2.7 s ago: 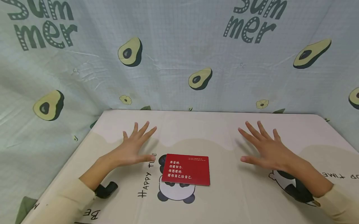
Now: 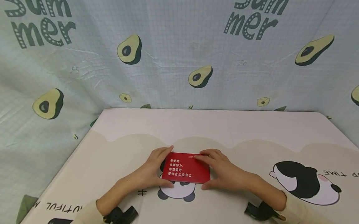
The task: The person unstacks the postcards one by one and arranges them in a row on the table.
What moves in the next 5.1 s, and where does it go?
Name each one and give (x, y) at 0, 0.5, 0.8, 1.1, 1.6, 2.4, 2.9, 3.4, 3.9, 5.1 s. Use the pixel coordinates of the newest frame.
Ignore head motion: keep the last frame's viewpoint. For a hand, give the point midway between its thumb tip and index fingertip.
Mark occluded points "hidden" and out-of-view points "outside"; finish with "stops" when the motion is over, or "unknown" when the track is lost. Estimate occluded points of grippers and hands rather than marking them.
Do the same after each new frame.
red postcard with four lines of small white text: (186, 168) (187, 168) (187, 168) (186, 168) (182, 159) (169, 131) (164, 124) (164, 123) (162, 122) (159, 128)
left hand: (171, 166) (172, 166) (172, 166) (172, 166) (167, 156) (154, 130) (150, 123) (151, 123) (151, 121) (149, 130)
right hand: (195, 173) (195, 172) (195, 172) (195, 172) (192, 162) (185, 135) (179, 127) (178, 125) (175, 124) (170, 129)

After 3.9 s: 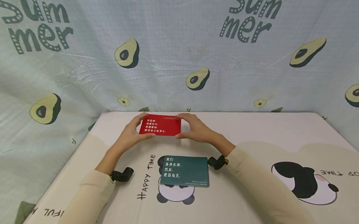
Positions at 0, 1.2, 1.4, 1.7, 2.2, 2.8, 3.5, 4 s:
red postcard with four lines of small white text: (160, 125) (157, 131) stops
left hand: (149, 124) (148, 133) (148, 134) (148, 135) (147, 134) (147, 134) (146, 132) (144, 129)
right hand: (173, 127) (168, 132) (169, 132) (169, 133) (169, 135) (168, 135) (168, 135) (176, 133)

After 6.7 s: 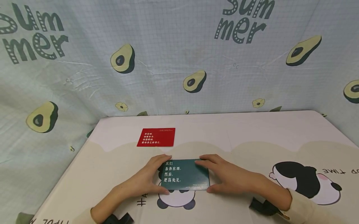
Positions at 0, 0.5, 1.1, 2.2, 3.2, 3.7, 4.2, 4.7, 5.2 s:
green postcard with four lines of small white text: (185, 174) (185, 172) (186, 162) (194, 135) (194, 137) stops
left hand: (169, 174) (169, 172) (169, 163) (177, 134) (180, 138) (179, 139) (179, 138) (179, 138) (172, 133)
right hand: (198, 176) (197, 172) (200, 165) (205, 138) (203, 141) (203, 141) unknown

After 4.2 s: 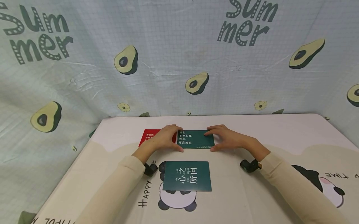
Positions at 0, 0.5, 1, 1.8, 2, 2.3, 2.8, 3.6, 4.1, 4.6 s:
green postcard with four large white characters: (187, 176) (187, 176) (187, 176) (187, 176) (187, 176) (188, 177) (188, 177) (189, 176) (188, 177) (193, 166)
left hand: (181, 140) (181, 140) (174, 135) (172, 173) (171, 176) (170, 176) (169, 177) (169, 177) (171, 177) (173, 169)

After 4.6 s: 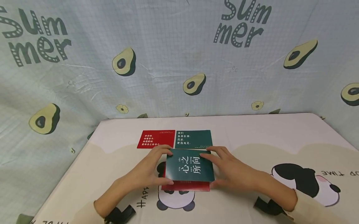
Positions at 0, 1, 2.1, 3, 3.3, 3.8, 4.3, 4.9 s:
green postcard with four large white characters: (190, 165) (213, 144) (234, 137) (233, 139) stops
left hand: (171, 169) (193, 149) (215, 140) (216, 140) (215, 140) (215, 140) (215, 140) (205, 137)
right hand: (202, 170) (225, 150) (246, 140) (244, 143) unknown

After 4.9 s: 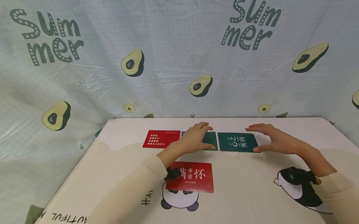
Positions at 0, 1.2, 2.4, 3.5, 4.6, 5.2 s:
red postcard with large white characters: (190, 177) (190, 177) (190, 176) (190, 175) (206, 161) (224, 151)
left hand: (210, 139) (175, 173) (176, 177) (180, 173) (193, 161) (205, 152)
right hand: (247, 140) (207, 174) (200, 177) (201, 176) (214, 162) (231, 151)

